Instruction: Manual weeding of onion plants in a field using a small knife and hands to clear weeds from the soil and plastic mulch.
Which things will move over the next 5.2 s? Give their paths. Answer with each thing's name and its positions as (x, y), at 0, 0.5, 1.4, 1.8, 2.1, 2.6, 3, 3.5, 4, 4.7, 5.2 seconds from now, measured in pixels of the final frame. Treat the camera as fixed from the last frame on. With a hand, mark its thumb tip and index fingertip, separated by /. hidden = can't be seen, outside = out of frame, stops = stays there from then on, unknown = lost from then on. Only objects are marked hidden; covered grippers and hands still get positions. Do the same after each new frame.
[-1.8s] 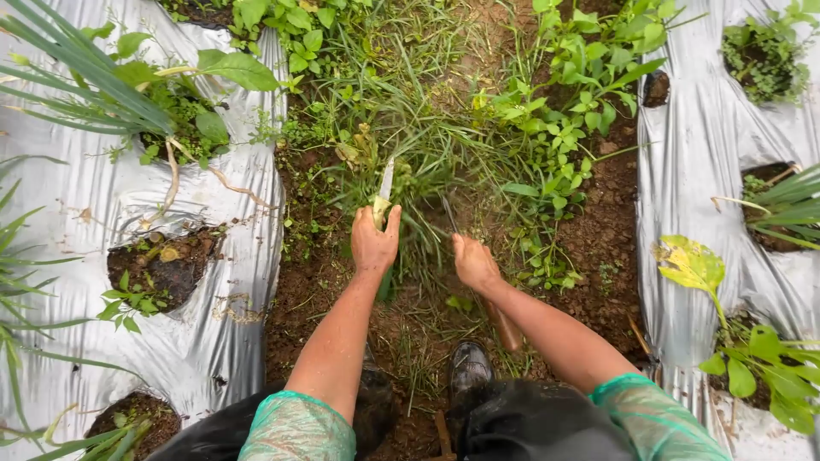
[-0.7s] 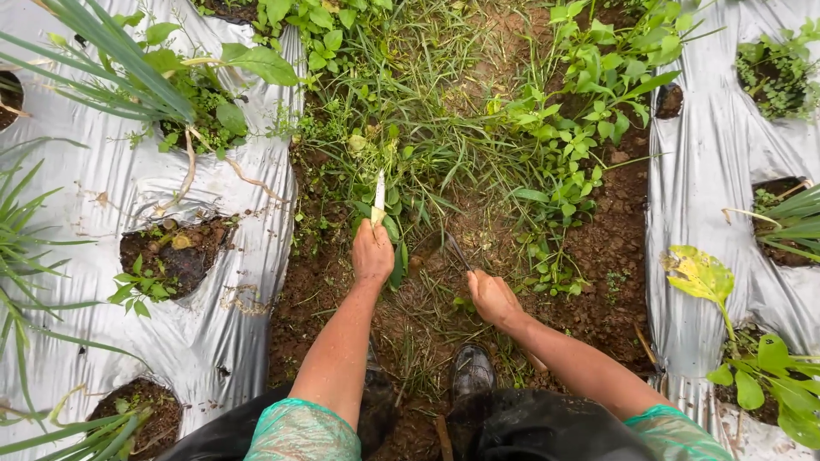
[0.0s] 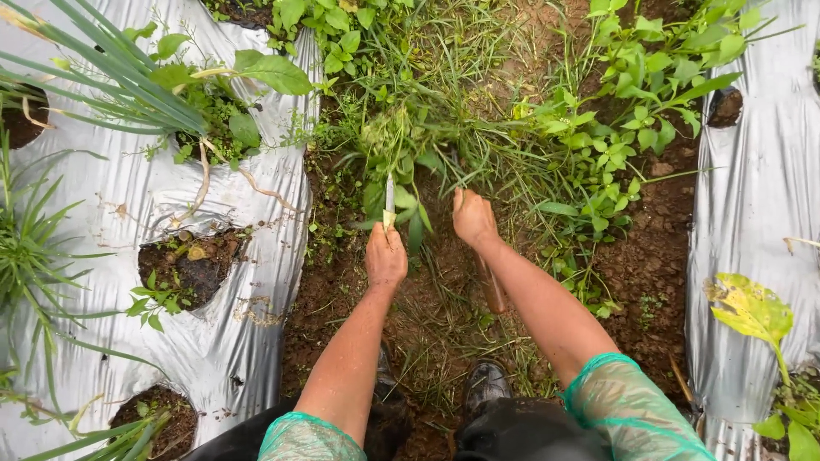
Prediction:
small knife with pale yellow handle: (389, 209) (381, 155) (330, 146) (341, 146) (345, 132) (352, 137) (267, 121) (139, 213) (220, 211) (233, 191) (228, 168)
hand hoe with wooden handle: (484, 269) (511, 297) (462, 308) (444, 285) (451, 222) (433, 226) stops
clump of loose grass and weeds: (404, 143) (410, 147) (410, 147) (410, 147) (416, 84) (378, 74) stops
left hand: (387, 229)/(392, 236) (372, 175)/(369, 184) (339, 181)/(341, 181) (346, 166)/(349, 173) (349, 150)/(353, 152) (365, 156)/(363, 156) (304, 137)/(306, 140) (126, 246)/(140, 235) (169, 252)/(174, 242) (201, 213)/(209, 220) (186, 198)/(204, 197)
right hand: (458, 192)/(453, 210) (485, 219)/(484, 228) (433, 243)/(436, 258) (411, 227)/(420, 241) (437, 168)/(441, 181) (426, 160)/(438, 150) (295, 173)/(295, 142) (174, 256)/(195, 227) (238, 241)/(263, 231) (250, 207)/(260, 201) (237, 185)/(262, 182)

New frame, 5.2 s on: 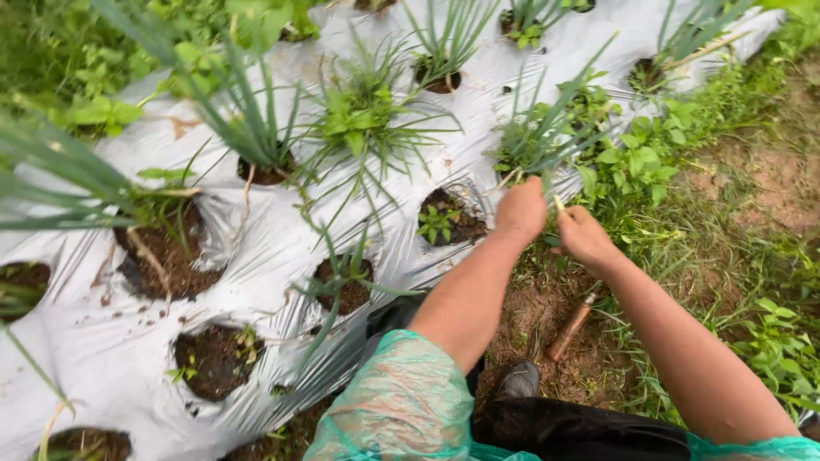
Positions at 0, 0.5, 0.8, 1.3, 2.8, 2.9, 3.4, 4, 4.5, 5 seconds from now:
small knife with pale yellow handle: (556, 201) (590, 201) (589, 212) (551, 204) (567, 202) (566, 203) (556, 201) (551, 194) hidden hidden
broadleaf weed: (574, 172) (574, 172) (574, 172) (574, 172) (574, 172) (574, 172) (574, 172) (574, 172) (549, 165) (546, 165)
left hand: (542, 199)/(541, 204) (583, 214)/(583, 220) (562, 223)/(566, 214) (503, 203)/(504, 199) (545, 193)/(553, 172) (547, 191)/(554, 169) (527, 195)/(530, 176) (531, 194)/(535, 174) (526, 194)/(529, 177) (523, 193)/(527, 176)
right hand: (559, 214)/(555, 220) (584, 223)/(585, 222) (577, 229)/(588, 221) (546, 218)/(554, 220) (568, 214)/(568, 210) (566, 219)/(566, 213) (555, 209)/(552, 202) (547, 201)/(542, 207) (537, 197)/(535, 207) (536, 192)/(534, 203)

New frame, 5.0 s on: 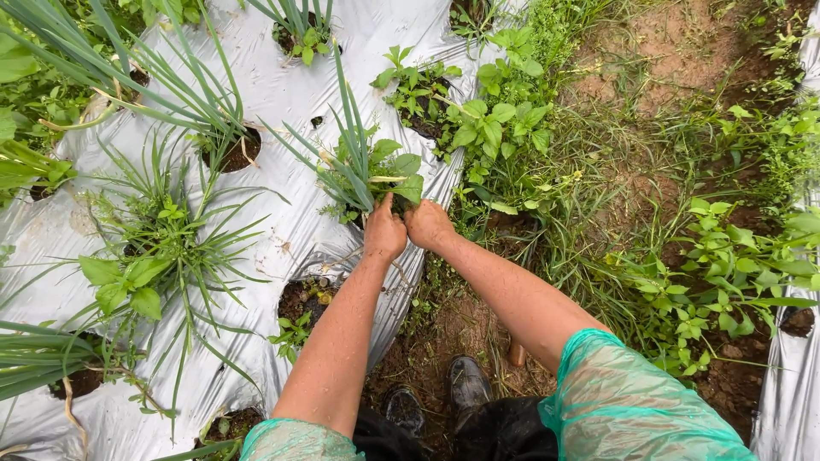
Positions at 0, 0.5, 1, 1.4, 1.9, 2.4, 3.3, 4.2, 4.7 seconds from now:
small knife with pale yellow handle: hidden hidden hidden (440, 211) hidden hidden (450, 216) (417, 220) (391, 214)
broadleaf weed: (400, 179) (398, 175) (402, 179) (426, 186) (484, 196) (460, 217) (492, 215) stops
left hand: (394, 220)/(391, 195) (392, 218)/(391, 192) (395, 223)/(396, 193) (426, 233)/(428, 205) (470, 254)/(474, 234) (402, 256)/(406, 244) (372, 239)/(360, 227) (368, 218)/(365, 221) (359, 213)/(360, 213)
right hand: (405, 214)/(414, 220) (400, 215)/(410, 222) (410, 215)/(416, 215) (446, 231)/(448, 215) (489, 211)/(493, 219) (472, 240)/(487, 249) (426, 226)/(441, 233) (397, 231)/(407, 232) (373, 222)/(378, 221)

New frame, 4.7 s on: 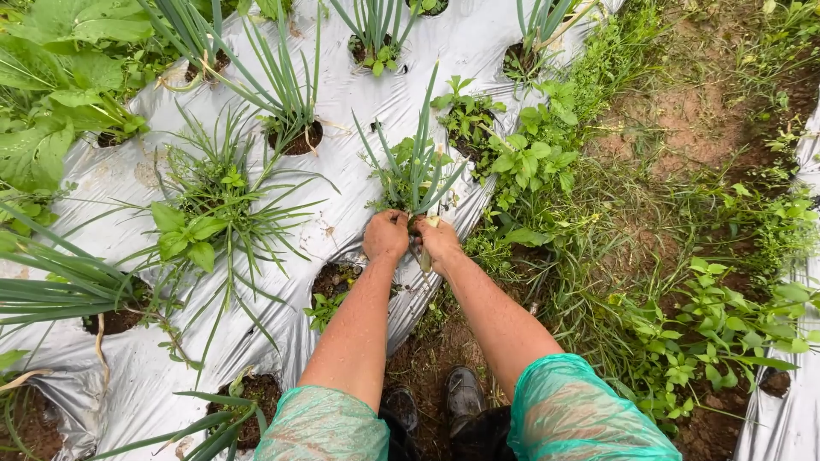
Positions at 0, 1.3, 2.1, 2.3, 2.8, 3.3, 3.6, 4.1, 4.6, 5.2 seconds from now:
small knife with pale yellow handle: (430, 222) (430, 223) (429, 224) (431, 244) (434, 238) (427, 226) (426, 227) (432, 230) (426, 229) (456, 230)
right hand: (414, 226)/(416, 226) (413, 223)/(417, 220) (412, 221)/(413, 223) (429, 224)/(423, 230) (444, 247)/(443, 244) (433, 235)/(434, 230) (435, 238)/(436, 232) (442, 241)/(444, 237) (436, 236)/(437, 235) (455, 243)/(462, 242)

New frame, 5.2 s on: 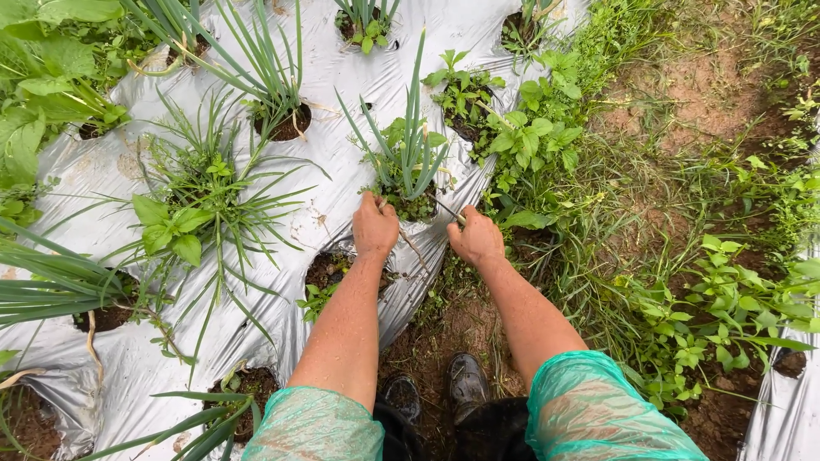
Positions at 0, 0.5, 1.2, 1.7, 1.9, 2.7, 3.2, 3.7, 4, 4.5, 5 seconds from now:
small knife with pale yellow handle: (452, 214) (450, 198) (441, 205) (444, 197) (452, 193) (449, 190) (443, 192) (440, 188) (448, 182) (447, 176) (444, 172)
left hand: (387, 208)/(385, 208) (407, 215)/(400, 210) (385, 196)/(385, 201) (408, 204)/(397, 200) (410, 207)/(400, 206) (405, 206)/(385, 188) (406, 202)/(396, 189) (405, 199)/(398, 192) (403, 199)/(399, 197) (384, 187)/(385, 187) (380, 186)/(376, 186)
right hand: (451, 227)/(460, 226) (434, 216)/(440, 219) (416, 221)/(428, 216) (427, 211)/(431, 217) (438, 203)/(436, 210) (436, 206)/(436, 197) (427, 206)/(433, 200) (427, 199)/(435, 194) (429, 195)/(440, 194) (428, 187)/(436, 187) (429, 181)/(432, 188)

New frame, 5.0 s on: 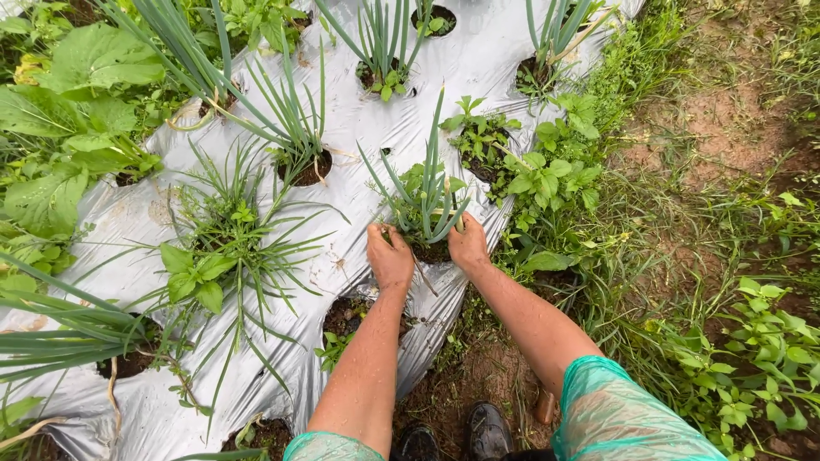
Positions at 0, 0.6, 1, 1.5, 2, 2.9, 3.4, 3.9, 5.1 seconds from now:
small knife with pale yellow handle: (457, 216) (450, 209) (447, 209) (444, 208) (440, 207) (444, 206) (457, 199) (436, 209) (447, 205)
left hand: (393, 231)/(389, 231) (408, 236)/(405, 226) (409, 233)/(410, 225) (403, 231)/(402, 223) (403, 235)/(400, 232) (401, 234)/(400, 228) stops
right hand: (443, 226)/(446, 232) (432, 219)/(438, 222) (435, 218)/(438, 218) (436, 219)/(436, 215) (436, 215)/(431, 213) (435, 215)/(430, 218) (445, 215)/(441, 219) (433, 220)/(430, 221) (429, 217)/(433, 213)

